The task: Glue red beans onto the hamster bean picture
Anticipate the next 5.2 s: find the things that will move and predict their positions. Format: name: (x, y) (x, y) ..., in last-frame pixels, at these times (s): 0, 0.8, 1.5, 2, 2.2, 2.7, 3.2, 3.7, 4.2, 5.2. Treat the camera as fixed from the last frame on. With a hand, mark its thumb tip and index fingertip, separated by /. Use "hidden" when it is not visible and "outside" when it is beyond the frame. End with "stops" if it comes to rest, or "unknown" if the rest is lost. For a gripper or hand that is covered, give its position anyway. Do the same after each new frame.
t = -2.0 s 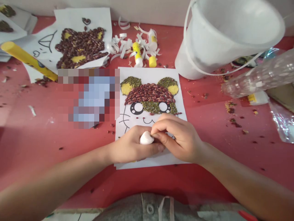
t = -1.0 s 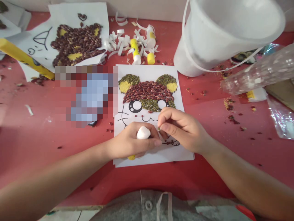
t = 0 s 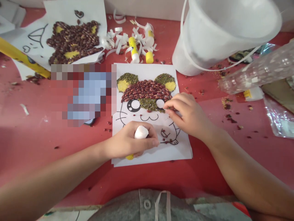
yellow glue stick: (141, 133) (129, 135) (128, 138) (128, 141) (128, 142) (133, 141) (136, 143) (141, 138) (142, 138) (139, 136)
handful of red beans: hidden (142, 125) (145, 126) (144, 130) (144, 131) (147, 132) hidden hidden hidden hidden
single red bean: hidden hidden hidden hidden hidden (153, 122) (152, 127) (146, 133) (148, 137) (159, 122)
left hand: (163, 143)/(152, 145) (140, 113)/(158, 110) (138, 118)/(156, 116) (138, 122)/(159, 118) (138, 122)/(155, 121) (151, 128)/(164, 123) (158, 133)/(155, 133) (151, 151)/(148, 153) (150, 151)/(147, 152) (152, 149)/(149, 150)
right hand: (169, 109)/(165, 111) (169, 115)/(162, 116) (159, 119)/(154, 123) (154, 124)/(150, 127) (154, 124)/(152, 128) (158, 119)/(156, 124) (153, 125)/(156, 132) (149, 130)/(149, 137) (152, 134)/(152, 140) (159, 121)/(160, 123)

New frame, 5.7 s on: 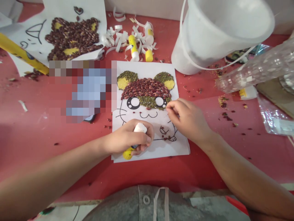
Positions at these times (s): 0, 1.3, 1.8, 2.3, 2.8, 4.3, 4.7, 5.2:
yellow glue stick: (139, 131) (125, 134) (120, 132) (120, 137) (119, 139) (130, 143) (133, 143) (136, 143)
handful of red beans: hidden (138, 122) (135, 119) (141, 121) (142, 123) (146, 132) (144, 139) hidden
single red bean: hidden hidden hidden hidden hidden hidden (159, 119) (151, 130)
left hand: (152, 143)/(148, 145) (133, 121)/(146, 118) (125, 112)/(151, 103) (126, 119)/(159, 101) (127, 117)/(161, 102) (140, 127)/(166, 119) (149, 134)/(154, 134) (156, 136)/(153, 141)
right hand: (169, 108)/(167, 111) (172, 111)/(168, 112) (161, 121)/(158, 115) (151, 119)/(143, 114) (155, 121)/(153, 120) (157, 123)/(154, 128) (160, 118)/(159, 121) (151, 128)/(153, 133)

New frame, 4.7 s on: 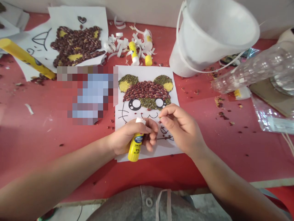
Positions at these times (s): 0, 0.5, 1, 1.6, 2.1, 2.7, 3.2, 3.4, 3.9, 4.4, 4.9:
yellow glue stick: (137, 141) (139, 141) (146, 136) (146, 135) (145, 134) (146, 135) (147, 135) (146, 134) (145, 133) stops
single red bean: (160, 118) (153, 128) (150, 132) (151, 131) (151, 130) (151, 133) (152, 134) (153, 134) (169, 112) (168, 109) (167, 108)
left hand: (151, 132)/(156, 132) (158, 134)/(155, 139) (154, 145)/(147, 146) (155, 142)/(150, 146) (154, 142)/(150, 145) (154, 144)/(149, 146) (156, 144)/(150, 146) (154, 145)/(150, 145) (156, 141)/(152, 144) stops
right hand: (161, 118)/(160, 120) (153, 126)/(155, 131) (150, 129)/(152, 133) (153, 128)/(154, 135) (154, 128)/(152, 133) (155, 130)/(154, 136) (157, 132)/(156, 138) (157, 131)/(157, 138) (173, 111)/(170, 111) (172, 110)/(168, 109) (170, 110)/(166, 109)

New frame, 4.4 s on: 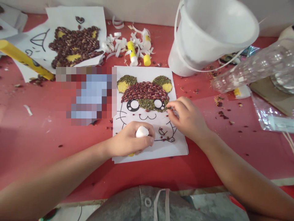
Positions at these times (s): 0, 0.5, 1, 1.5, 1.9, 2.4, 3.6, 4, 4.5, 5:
yellow glue stick: (142, 133) (141, 132) (141, 132) (139, 131) (136, 142) (135, 140) (137, 145) (136, 141) (148, 134) (151, 139)
single red bean: hidden hidden hidden hidden hidden hidden hidden (162, 120) (161, 128) (155, 134)
left hand: (154, 140)/(148, 144) (154, 140)/(148, 143) (153, 139)/(148, 143) (152, 141)/(152, 144) (148, 127)/(157, 124) (142, 123)/(159, 114) (147, 130)/(167, 120) (149, 125)/(166, 119) (165, 141)/(155, 143) (163, 146)/(155, 149)
right hand: (171, 110)/(166, 109) (169, 110)/(164, 109) (171, 110)/(167, 113) (173, 107)/(169, 111) (176, 107)/(184, 116) (172, 113)/(172, 122) (155, 127)/(155, 133) (164, 118)/(164, 123) (160, 124)/(162, 130) (159, 130)/(158, 137)

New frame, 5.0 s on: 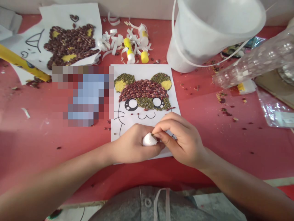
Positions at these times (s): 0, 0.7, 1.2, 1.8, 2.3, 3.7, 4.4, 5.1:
yellow glue stick: (149, 140) (149, 140) (147, 137) (146, 136) (146, 137) (127, 134) (129, 137) (130, 139)
handful of red beans: hidden hidden hidden hidden hidden (138, 121) (142, 124) (144, 128)
single red bean: (153, 135) (154, 138) (156, 134) (162, 105) hidden hidden hidden hidden
left hand: (162, 147)/(153, 150) (159, 147)/(153, 150) (161, 144)/(154, 147) (162, 143)/(150, 147) (161, 143)/(149, 148) (133, 112)/(154, 105) (136, 115)/(158, 108) (140, 123)/(162, 117)
right hand: (157, 131)/(156, 137) (157, 135)/(157, 141) (158, 129)/(159, 137) (164, 109)/(160, 101) (161, 109)/(151, 100) (158, 116)/(154, 120) (152, 120)/(150, 124) (159, 108)/(156, 112)

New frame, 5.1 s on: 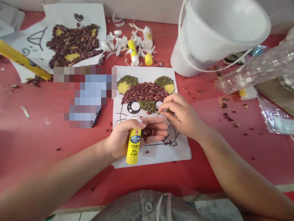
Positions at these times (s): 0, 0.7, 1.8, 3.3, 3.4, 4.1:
handful of red beans: (148, 132) (147, 128) (147, 134) (147, 128) (147, 128) (143, 128)
left hand: (145, 126)/(167, 121) (147, 122)/(164, 118) (150, 127)/(165, 129) (144, 119)/(161, 115) (143, 119)/(161, 114) (137, 116)/(161, 114)
right hand: (163, 111)/(160, 115) (168, 114)/(165, 119) (166, 110)/(159, 113) (177, 106)/(175, 116) (174, 111)/(175, 122) (146, 130)/(142, 132)

